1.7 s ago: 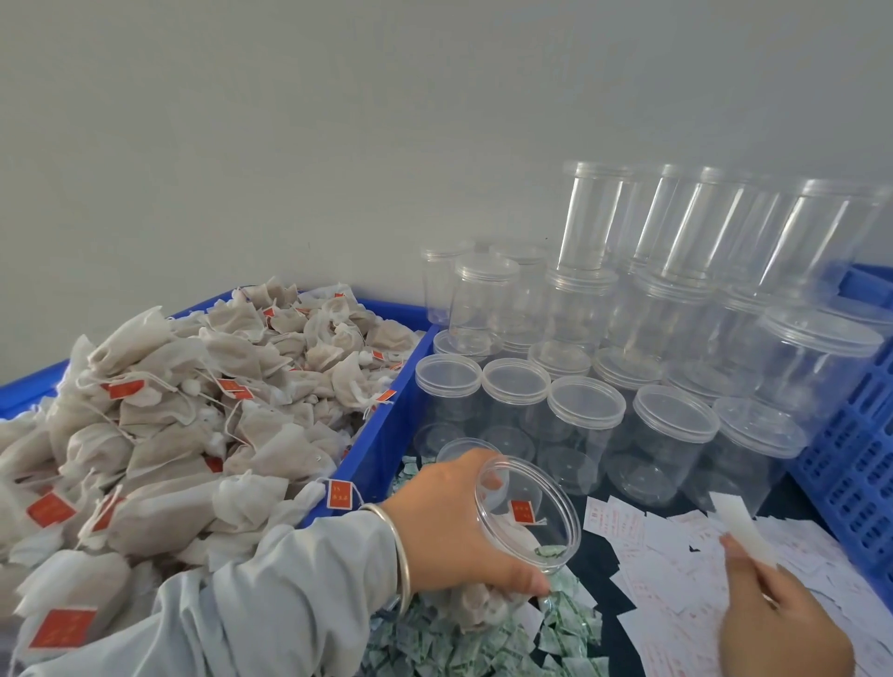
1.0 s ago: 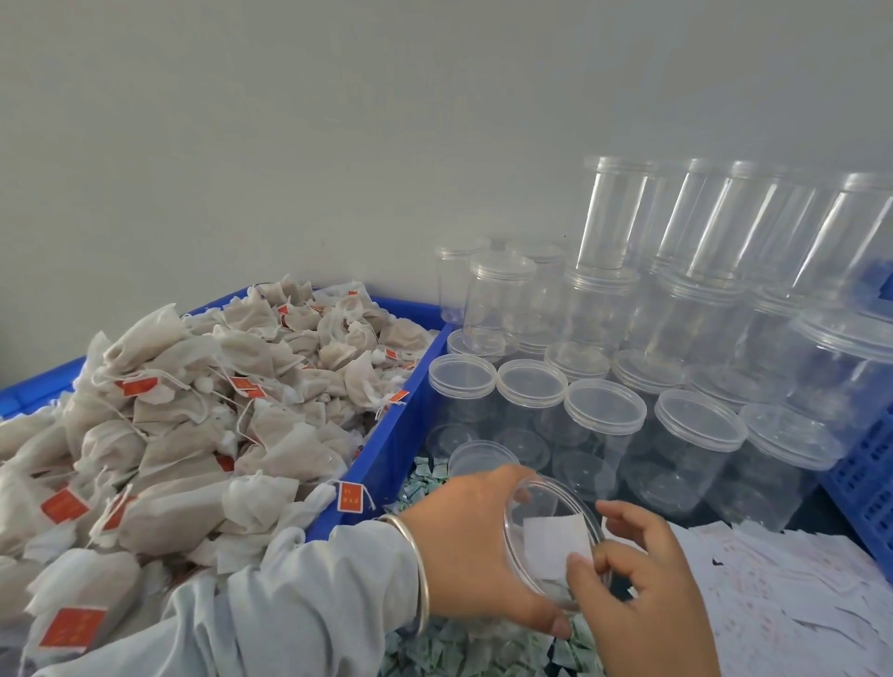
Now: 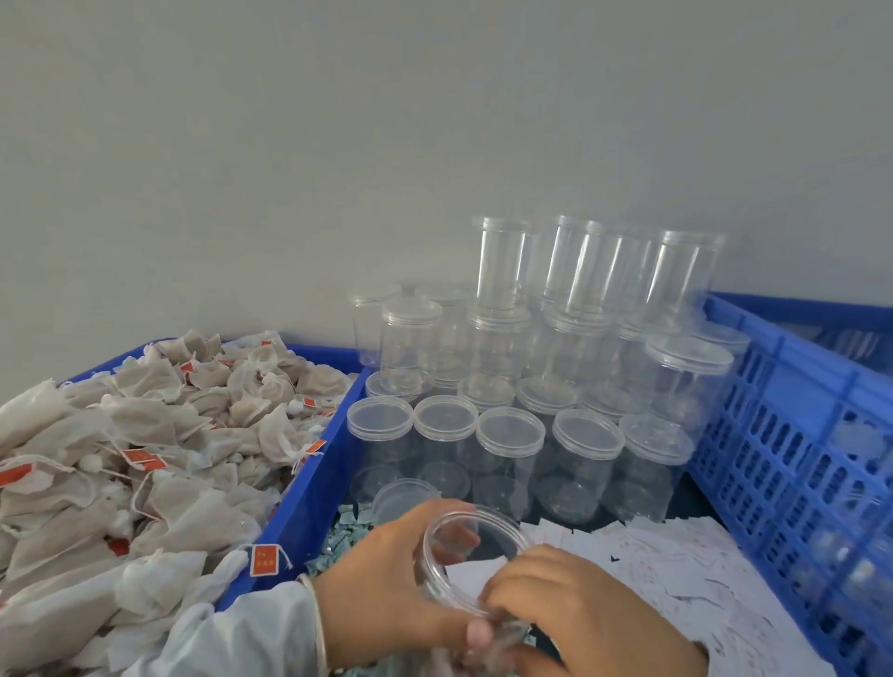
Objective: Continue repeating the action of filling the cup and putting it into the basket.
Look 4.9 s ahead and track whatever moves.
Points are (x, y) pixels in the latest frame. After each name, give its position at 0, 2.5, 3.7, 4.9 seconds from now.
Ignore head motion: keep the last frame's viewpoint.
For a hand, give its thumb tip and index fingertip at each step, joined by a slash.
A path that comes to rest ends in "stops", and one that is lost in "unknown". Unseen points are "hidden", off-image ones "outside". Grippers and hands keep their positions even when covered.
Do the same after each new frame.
clear plastic jar: (675, 391) (675, 391) (436, 558) (497, 545)
translucent round lid: (688, 352) (688, 352) (423, 531) (476, 532)
left hand: (504, 633)/(496, 504) (431, 550)/(443, 576) (452, 587)/(450, 470) (481, 581)/(463, 455)
right hand: (472, 642)/(461, 621) (774, 289)/(775, 278) (387, 676)/(452, 486) (472, 590)/(526, 497)

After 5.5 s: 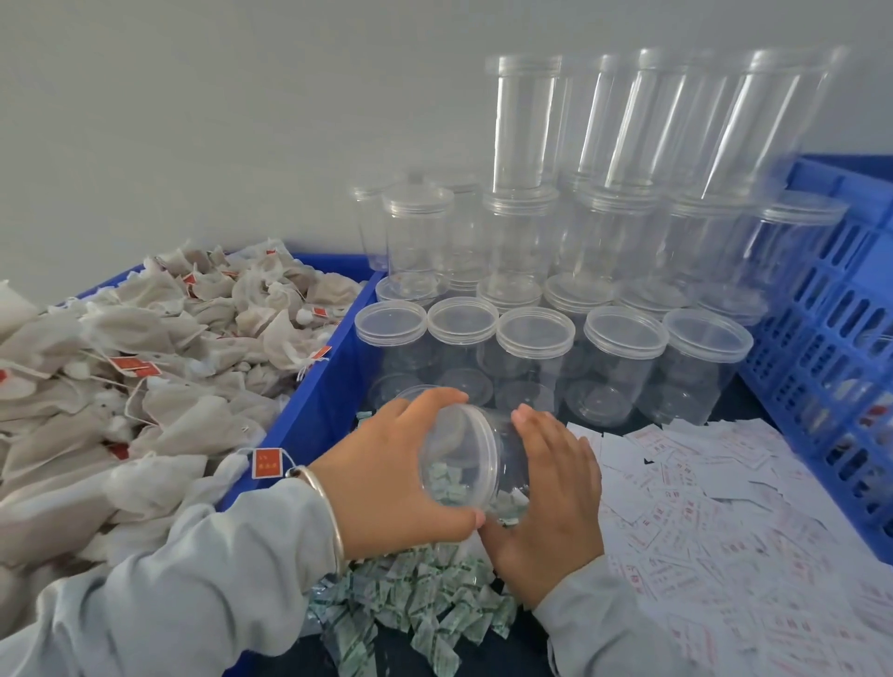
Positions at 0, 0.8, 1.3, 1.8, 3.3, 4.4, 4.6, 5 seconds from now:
clear plastic jar: (495, 463) (515, 456) (532, 447) (543, 443) (485, 468) (452, 489) (446, 490) (461, 480)
translucent round lid: (459, 458) (451, 462) (457, 471) (464, 470) (370, 428) stops
tea bag with red tag: hidden hidden hidden hidden hidden (206, 304) (286, 319) (442, 491)
left hand: (487, 527)/(480, 390) (476, 437)/(447, 433) (460, 419)/(457, 506) (445, 409)/(463, 490) (202, 365)/(207, 351) (181, 271)/(176, 276) (254, 267)/(260, 294) (451, 454)/(453, 422)
right hand: (466, 506)/(512, 411) (500, 476)/(517, 407) (513, 456)/(518, 415) (523, 445)/(536, 422) (418, 538)/(474, 418) (391, 559)/(466, 429) (389, 553)/(467, 428) (406, 527)/(465, 424)

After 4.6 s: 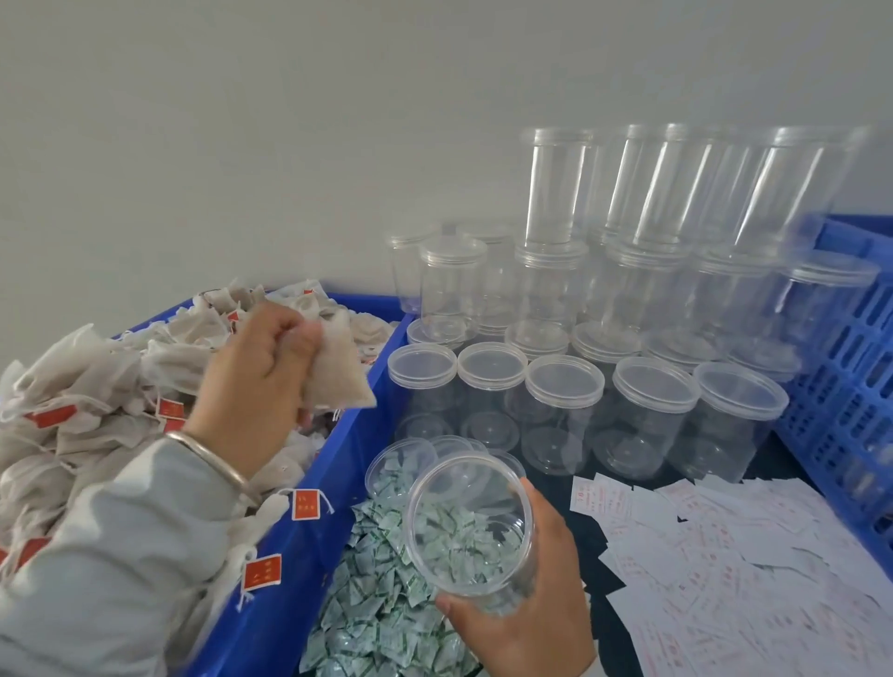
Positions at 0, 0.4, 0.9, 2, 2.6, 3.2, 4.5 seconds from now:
clear plastic jar: (477, 540) (491, 529) (491, 529) (482, 533) (489, 528) (488, 529) (495, 523)
tea bag with red tag: (335, 366) (481, 545) (490, 549) (486, 550) hidden hidden hidden
tea bag with red tag: hidden hidden hidden (374, 384) (470, 542) stops
left hand: (310, 318)/(313, 342) (490, 507)/(493, 474) (257, 413)/(251, 413) (396, 362)/(388, 359) (302, 387)/(295, 348) (259, 402)/(256, 414) (292, 418)/(270, 386)
right hand: (425, 606)/(502, 478) (438, 579)/(498, 473) (437, 607)/(510, 477) (436, 607)/(505, 476) (435, 592)/(502, 477) (439, 598)/(504, 479) (441, 605)/(512, 476)

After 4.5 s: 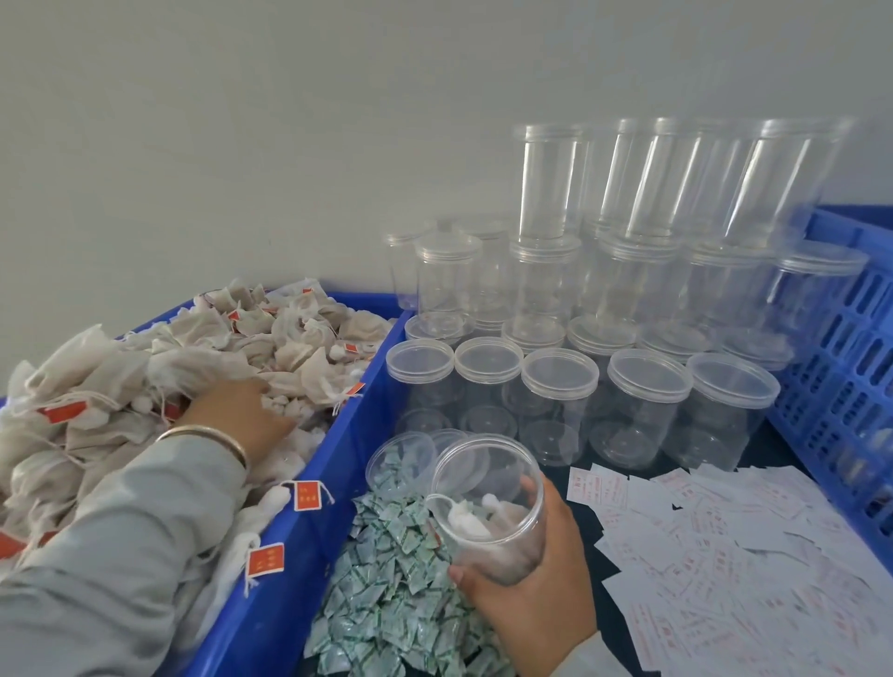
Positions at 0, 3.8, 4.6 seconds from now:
clear plastic jar: (491, 511) (489, 517) (515, 505)
tea bag with red tag: hidden (509, 498) (532, 500)
left hand: (292, 414)/(271, 383) (468, 445)/(466, 411) (504, 493)/(511, 461)
right hand: (439, 590)/(508, 466) (451, 559)/(494, 466) (462, 545)/(532, 458)

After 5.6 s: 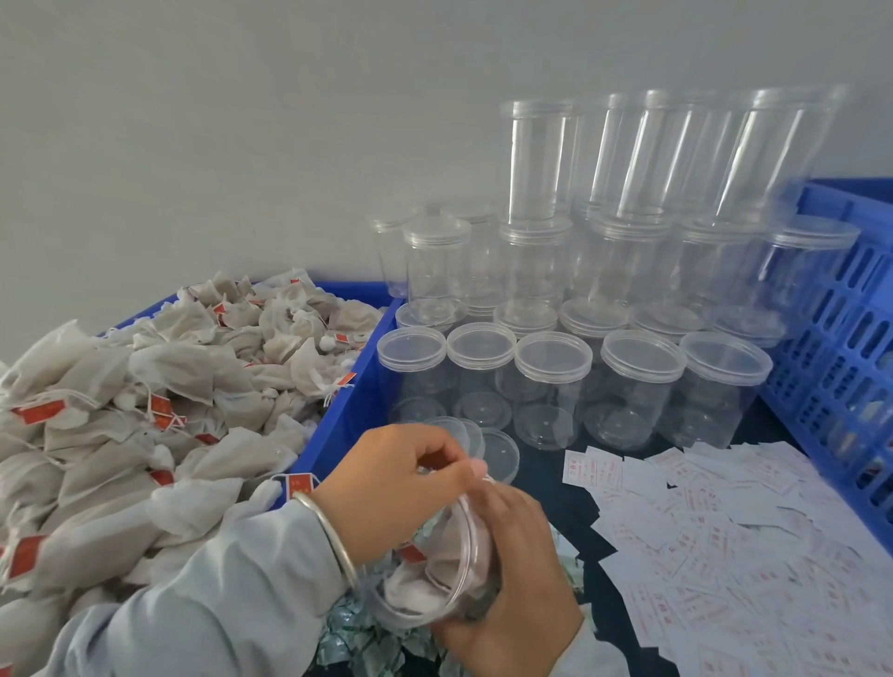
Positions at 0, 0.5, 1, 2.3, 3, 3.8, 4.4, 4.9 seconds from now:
clear plastic jar: (440, 561) (463, 525) (496, 489) (456, 483) (476, 479) (479, 479) (489, 511) (486, 507)
tea bag with red tag: (458, 544) (477, 505) (511, 472) (467, 454) (488, 446) (488, 451) (495, 482) hidden
white paper slip: hidden hidden hidden hidden hidden (658, 488) (495, 450) (494, 478)
left hand: (495, 454)/(476, 483) (471, 455)/(485, 449) (480, 452)/(485, 442) (497, 522)/(460, 420) (509, 522)/(470, 407) (518, 535)/(481, 412) (530, 574)/(513, 423) (529, 567)/(513, 427)
right hand: (417, 582)/(469, 463) (427, 560)/(483, 449) (440, 576)/(503, 434) (596, 431)/(593, 409) (635, 452)/(622, 435) (672, 492)/(675, 491) (518, 456)/(496, 441) (489, 508)/(471, 441)

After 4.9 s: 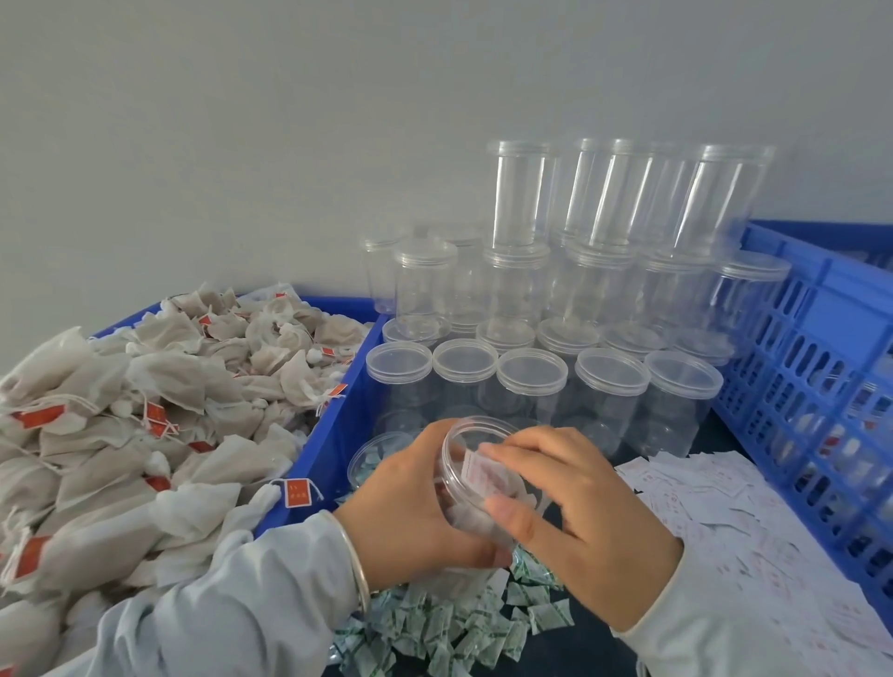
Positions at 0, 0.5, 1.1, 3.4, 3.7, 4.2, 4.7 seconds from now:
clear plastic jar: (477, 505) (487, 522) (554, 480) hidden hidden hidden hidden
white paper slip: (487, 476) (489, 490) (555, 456) hidden hidden hidden hidden
clear plastic jar: (720, 200) (720, 200) (720, 200) (720, 200) (727, 183) (471, 458) (490, 523)
translucent round lid: (735, 154) (735, 154) (735, 154) (735, 154) (739, 137) (467, 413) (480, 493)
left hand: (517, 559)/(502, 433) (513, 578)/(511, 442) (512, 502)/(493, 411) unknown
right hand: (486, 500)/(464, 445) (486, 549)/(479, 504) (566, 492)/(583, 488) unknown

